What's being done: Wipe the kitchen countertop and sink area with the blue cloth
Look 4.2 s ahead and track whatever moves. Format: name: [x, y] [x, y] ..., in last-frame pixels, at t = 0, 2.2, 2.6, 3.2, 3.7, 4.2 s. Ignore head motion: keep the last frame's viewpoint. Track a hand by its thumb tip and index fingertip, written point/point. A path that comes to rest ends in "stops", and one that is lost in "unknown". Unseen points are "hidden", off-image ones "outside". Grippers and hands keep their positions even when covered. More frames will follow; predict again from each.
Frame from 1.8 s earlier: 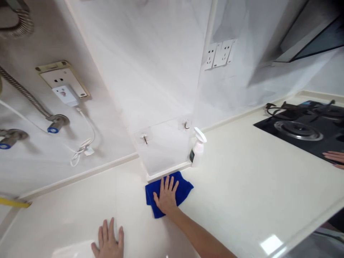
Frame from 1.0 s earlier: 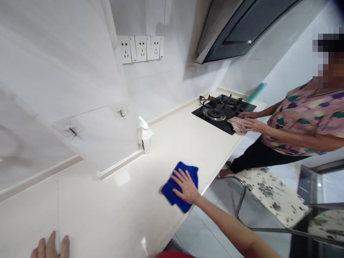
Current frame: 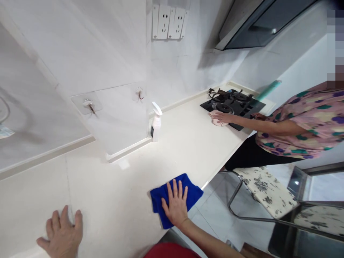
blue cloth: [175, 199] [150, 200] [126, 203] [89, 162] [29, 248] outside
right hand: [163, 199]/[167, 183] [145, 205]/[142, 186] [124, 209]/[116, 191] [82, 165]/[86, 153] outside/[17, 235] outside

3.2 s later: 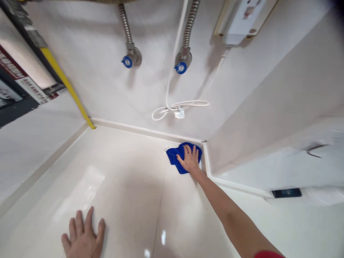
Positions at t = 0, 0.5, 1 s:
blue cloth: [183, 156] [134, 189] outside
left hand: [99, 221]/[90, 209] [97, 222]/[89, 211] [95, 238]/[90, 222]
right hand: [178, 155]/[185, 147] [123, 195]/[132, 173] outside/[156, 255]

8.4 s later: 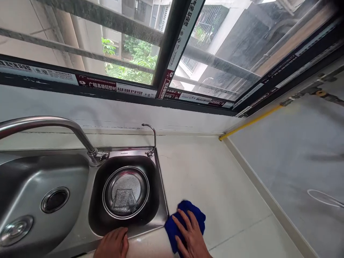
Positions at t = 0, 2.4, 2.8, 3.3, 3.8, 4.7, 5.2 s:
blue cloth: [184, 224] [196, 218] [187, 230] [173, 241] [139, 254] outside [87, 206]
left hand: [126, 237]/[128, 230] [123, 232]/[122, 218] [96, 236]/[100, 220] [186, 248]/[180, 219] [150, 254]/[148, 227] [65, 242]/[64, 234] [85, 194]/[80, 193]
right hand: [181, 234]/[174, 217] [196, 218]/[188, 211] [183, 233]/[182, 216] [207, 227]/[201, 218] [211, 235]/[209, 223] [211, 236]/[208, 223] unknown

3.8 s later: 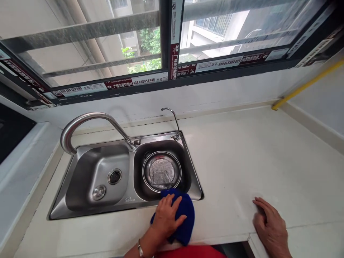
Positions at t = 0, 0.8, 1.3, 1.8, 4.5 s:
blue cloth: [175, 215] [122, 207] [132, 179] [135, 157] [154, 129]
left hand: [184, 217]/[181, 197] [123, 198]/[121, 194] [129, 170]/[127, 170] [135, 149]/[129, 148] [151, 125]/[148, 120]

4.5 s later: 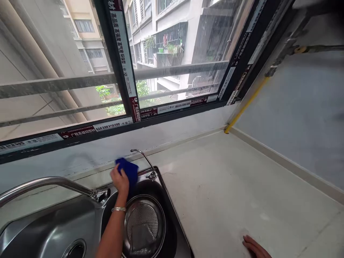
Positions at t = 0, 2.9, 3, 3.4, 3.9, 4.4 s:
blue cloth: [127, 173] [177, 160] [175, 160] [175, 156] [174, 153] [202, 160]
left hand: [122, 169]/[120, 163] [181, 168]/[179, 162] [178, 167]/[176, 161] unknown

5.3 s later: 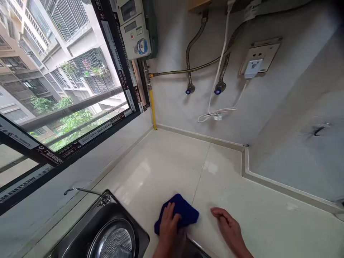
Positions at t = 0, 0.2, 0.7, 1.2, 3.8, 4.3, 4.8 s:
blue cloth: [176, 214] [139, 203] [161, 208] [204, 205] [137, 167] [194, 191] [206, 207]
left hand: [177, 226]/[179, 218] [144, 207]/[143, 203] [170, 212]/[168, 208] [213, 216]/[211, 211] [143, 162]/[141, 160] [205, 202]/[205, 193] [156, 196]/[152, 187]
right hand: [218, 216]/[213, 213] [236, 235]/[229, 233] [235, 247]/[225, 237] [235, 244]/[225, 235] unknown

